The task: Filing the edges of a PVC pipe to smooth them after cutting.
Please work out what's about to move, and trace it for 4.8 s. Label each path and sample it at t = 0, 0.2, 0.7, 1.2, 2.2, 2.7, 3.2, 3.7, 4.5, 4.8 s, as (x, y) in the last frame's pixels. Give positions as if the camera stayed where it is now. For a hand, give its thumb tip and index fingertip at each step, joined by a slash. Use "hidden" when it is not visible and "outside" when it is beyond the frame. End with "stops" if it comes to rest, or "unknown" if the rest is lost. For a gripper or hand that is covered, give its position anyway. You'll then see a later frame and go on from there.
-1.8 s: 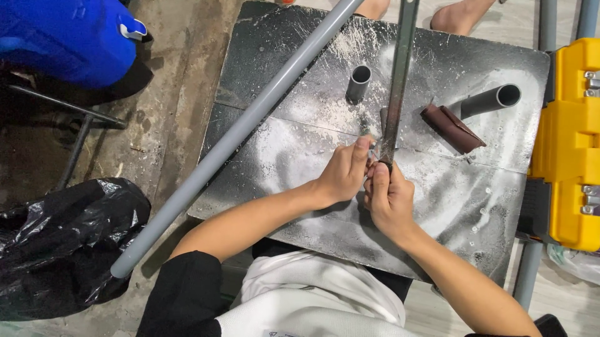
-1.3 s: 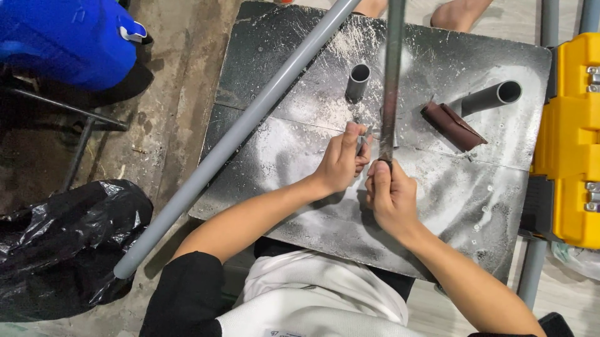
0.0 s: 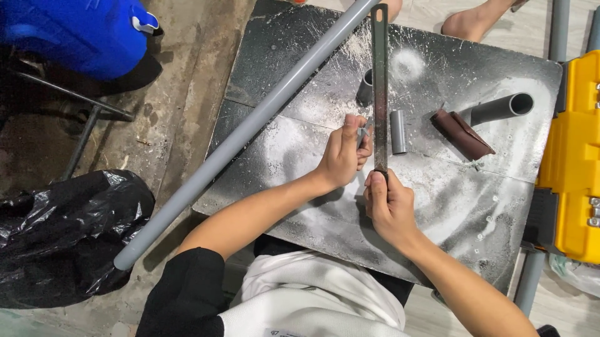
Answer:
metal hacksaw blade: (380, 92) (380, 92) (378, 92) (385, 89) (373, 95) (373, 95) (370, 96) (371, 93) (368, 95) (364, 96)
small gray PVC pipe piece: (361, 136) (361, 136) (361, 140) (361, 141) (358, 142) (358, 138) (357, 135) (357, 132) (354, 129) (351, 128)
right hand: (379, 172)/(365, 188) (379, 172)/(365, 188) (378, 172)/(364, 188) (381, 172)/(365, 186) (371, 176)/(358, 191) (371, 175)/(359, 190) (368, 176)/(356, 192) stops

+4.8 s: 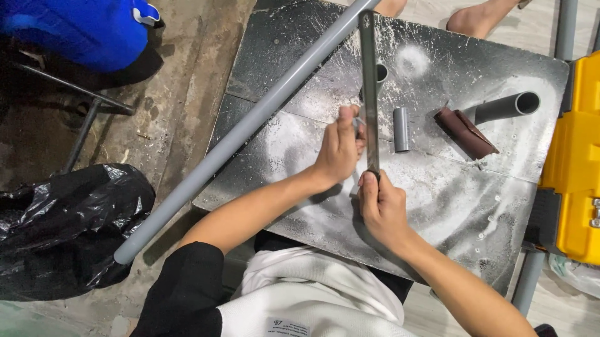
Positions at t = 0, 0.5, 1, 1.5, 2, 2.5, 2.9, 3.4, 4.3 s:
metal hacksaw blade: (370, 94) (370, 97) (371, 97) (373, 92) (372, 93) (384, 84) (377, 84) (372, 87) (389, 82)
small gray PVC pipe piece: (356, 126) (356, 126) (357, 124) (358, 124) (359, 124) (366, 134) (362, 128) (358, 124) (369, 139)
left hand: (343, 109)/(367, 136) (339, 105)/(365, 135) (341, 107)/(365, 134) (344, 105)/(370, 133) (342, 107)/(367, 134) (356, 114)/(372, 147) (347, 109)/(368, 142) (342, 106)/(367, 136) (358, 120)/(370, 157)

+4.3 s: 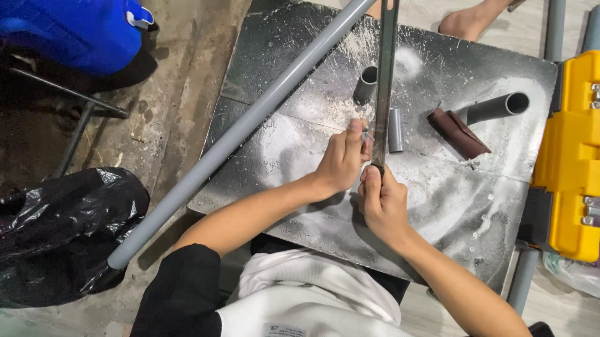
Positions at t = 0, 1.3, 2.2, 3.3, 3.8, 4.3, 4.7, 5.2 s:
metal hacksaw blade: (384, 82) (401, 81) (392, 80) (389, 85) (391, 85) (386, 88) (390, 88) (407, 82)
small gray PVC pipe piece: (365, 139) (376, 141) (366, 142) (366, 138) (364, 139) (364, 136) (370, 146) (380, 143)
left hand: (354, 121)/(366, 157) (367, 129)/(371, 162) (359, 112)/(373, 148) (357, 112)/(373, 143) (355, 111)/(373, 142) (353, 111)/(371, 141) (361, 119)/(370, 160) (372, 133)/(375, 160)
right hand: (375, 167)/(360, 184) (387, 165)/(370, 179) (385, 163)/(370, 178) (384, 165)/(368, 180) (385, 165)/(368, 181) (382, 165)/(367, 181) (381, 169)/(367, 184) (389, 166)/(371, 180)

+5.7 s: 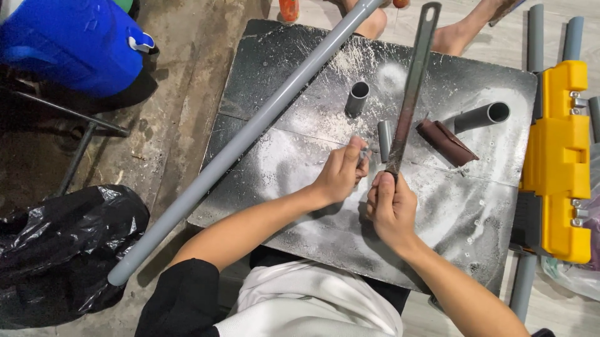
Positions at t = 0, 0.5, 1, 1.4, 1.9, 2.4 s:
metal hacksaw blade: (412, 91) (364, 108) (364, 108) (358, 111) stops
small gray PVC pipe piece: (364, 156) (349, 150) stops
left hand: (355, 134)/(364, 170) (336, 123)/(356, 154) (328, 122)/(352, 151) stops
right hand: (390, 175)/(372, 186) (365, 182)/(354, 197) stops

